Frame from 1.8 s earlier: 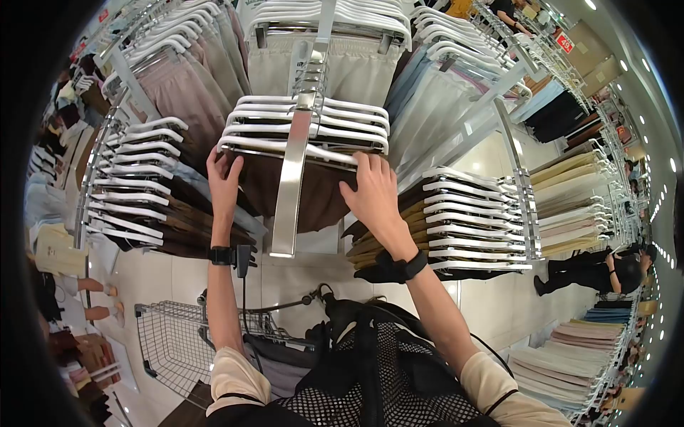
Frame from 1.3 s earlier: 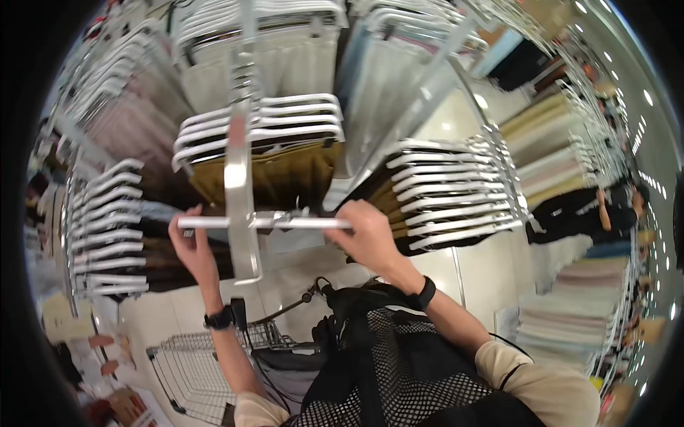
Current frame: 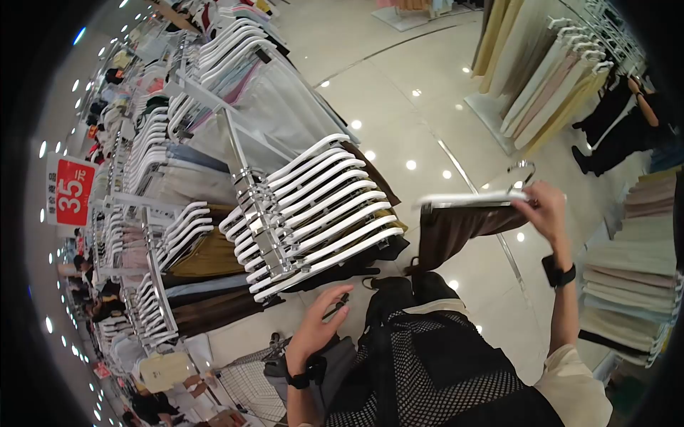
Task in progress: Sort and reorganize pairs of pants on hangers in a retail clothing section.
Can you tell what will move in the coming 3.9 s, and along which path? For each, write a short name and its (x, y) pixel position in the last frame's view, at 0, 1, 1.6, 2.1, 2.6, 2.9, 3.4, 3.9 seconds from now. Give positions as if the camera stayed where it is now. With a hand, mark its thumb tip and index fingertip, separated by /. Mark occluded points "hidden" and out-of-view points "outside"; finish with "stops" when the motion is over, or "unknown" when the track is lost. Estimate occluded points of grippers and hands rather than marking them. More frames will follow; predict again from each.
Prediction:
brown shorts on white hanger: (465, 222) (283, 167) (301, 166) (285, 229) stops
mustard shorts on white hanger: (208, 254) (208, 254) (208, 254) (208, 254) (222, 254) (220, 256) (215, 273) (230, 286)
left hand: (347, 309)/(351, 288) (310, 348)/(308, 335) (256, 326)/(259, 316) (225, 314)/(226, 305) (186, 272)/(182, 265) (198, 279)/(200, 274) (214, 295)/(218, 294) (252, 311)/(252, 305)
right hand: (515, 205)/(527, 198) (281, 157)/(283, 152) (291, 159)/(288, 154) (297, 174)/(294, 157) (302, 277)/(296, 253) (251, 305)/(247, 295) (190, 257)/(175, 244) (190, 286)/(194, 280)

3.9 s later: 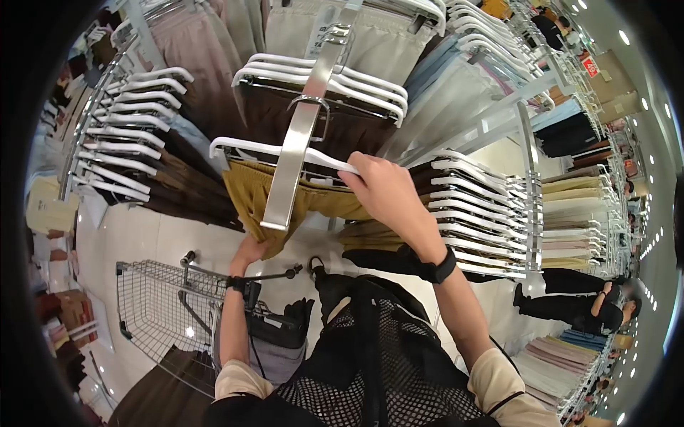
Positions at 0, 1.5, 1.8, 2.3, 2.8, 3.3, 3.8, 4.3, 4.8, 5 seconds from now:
mustard shorts on white hanger: (299, 197) (446, 354) (485, 358) (519, 315) (528, 221) (477, 162) (478, 158) (472, 154) hidden hidden
left hand: (272, 240)/(269, 230) (426, 350)/(434, 340) (477, 357)/(478, 348) (463, 322)/(465, 319) (485, 271)/(493, 271) (453, 262)/(459, 260) (452, 274)/(461, 271) (461, 286)/(471, 283) (467, 329)/(480, 314) (458, 336)/(471, 320)
right hand: (344, 172)/(360, 173) (485, 368)/(484, 365) (513, 364)/(513, 360) (562, 311)/(563, 310) (559, 204)/(559, 209) (529, 152)/(510, 159) (535, 153)/(504, 155) (524, 154)/(504, 155) (536, 287)/(548, 263) (502, 334)/(512, 318)

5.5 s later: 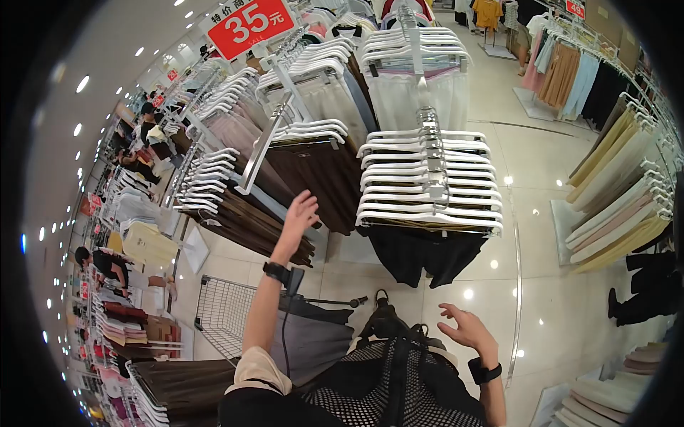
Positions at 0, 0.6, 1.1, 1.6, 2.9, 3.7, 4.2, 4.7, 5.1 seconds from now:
brown shorts on white hanger: (315, 179) (315, 179) (307, 167) (313, 200) (485, 283) (543, 275) (545, 209) (488, 141) (433, 148)
left hand: (313, 206)/(308, 193) (288, 139)/(286, 132) (280, 132)/(285, 125) (292, 185)/(300, 180) (414, 304)/(419, 295) (443, 274)/(446, 273) (372, 206)/(377, 205) (356, 220)/(360, 217) (370, 231)/(374, 227)
right hand: (438, 326)/(443, 307) (403, 274)/(413, 260) (320, 250)/(326, 235) (293, 219)/(289, 192) (590, 301)/(600, 301) (614, 284)/(620, 287) (584, 177)/(590, 176) (486, 123)/(491, 118) (456, 126)/(462, 124)

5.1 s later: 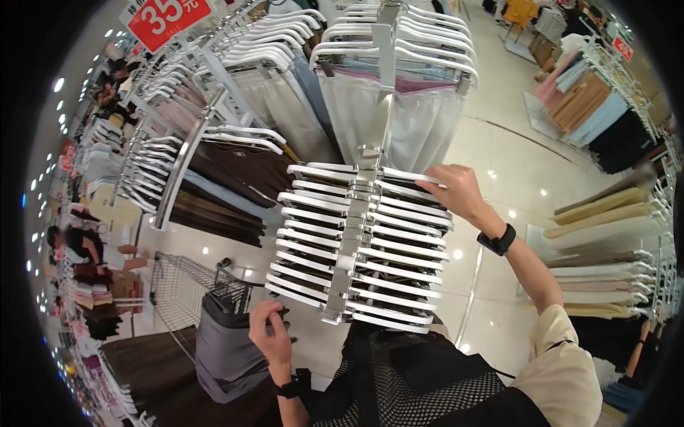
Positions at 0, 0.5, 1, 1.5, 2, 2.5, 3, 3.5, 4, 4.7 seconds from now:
brown shorts on white hanger: (390, 184) (376, 181) (372, 169) (285, 232) (285, 232) hidden hidden hidden hidden hidden
brown shorts on white hanger: (244, 171) (244, 171) (244, 171) (244, 171) (244, 171) (250, 185) (228, 208) (224, 285) (207, 323) outside
left hand: (272, 310)/(277, 308) (290, 321)/(292, 310) (266, 316)/(272, 310) (207, 311)/(209, 306) (205, 319)/(207, 314) (192, 324)/(192, 318) (198, 313)/(199, 308) (193, 281)/(191, 265) (217, 333)/(243, 333) unknown
right hand: (420, 184)/(430, 179) (414, 181)/(419, 176) (415, 178)/(415, 164) (387, 316)/(396, 295) (207, 211)/(217, 185) (242, 140)/(248, 130) (218, 175)/(235, 172) (190, 321)/(193, 316) (160, 324)/(160, 317) outside

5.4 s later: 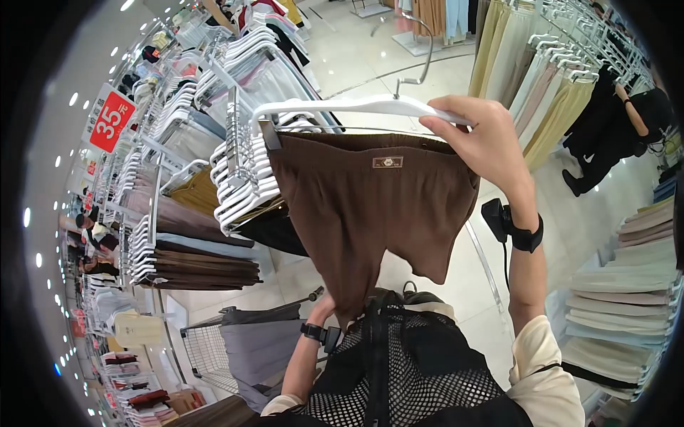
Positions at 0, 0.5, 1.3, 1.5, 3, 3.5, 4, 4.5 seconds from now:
brown shorts on white hanger: (369, 208) (405, 151) (334, 96) (312, 102) (258, 135) hidden hidden hidden
left hand: (352, 275)/(360, 271) (331, 252)/(335, 247) (324, 259)/(326, 255) (341, 270)/(341, 268) (343, 314)/(343, 311) (289, 324)/(287, 318) (208, 254)/(202, 244) (177, 194)/(175, 192)
right hand: (427, 119)/(431, 110) (455, 116)/(462, 117) (328, 70)/(331, 67) (309, 80)/(310, 77) (284, 110)/(286, 112) (393, 213)/(399, 213) (347, 237)/(354, 242) (319, 245)/(323, 242)

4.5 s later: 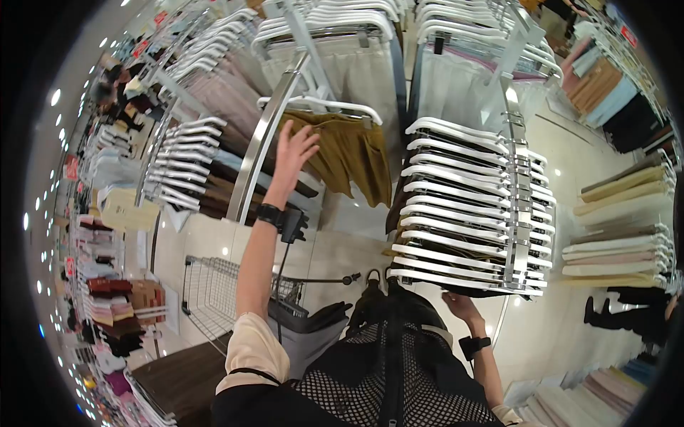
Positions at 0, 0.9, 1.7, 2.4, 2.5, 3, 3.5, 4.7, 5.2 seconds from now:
mustard shorts on white hanger: (340, 152) (322, 145) (328, 243) (480, 354) (503, 353) (563, 325) (576, 287) (518, 157) (485, 153)
left hand: (301, 134)/(291, 122) (287, 115)/(294, 98) (308, 258)/(313, 230) (447, 332)/(454, 320) (466, 349)/(471, 343) (499, 335)/(499, 336) (539, 325)/(548, 311) (504, 295)/(502, 291) (507, 303)/(504, 298)
right hand: (442, 296)/(443, 291) (369, 284)/(373, 275) (353, 296)/(361, 291) outside outside (626, 387)/(629, 383) (629, 299)/(631, 299) (563, 152)/(566, 149) (525, 141)/(522, 136)

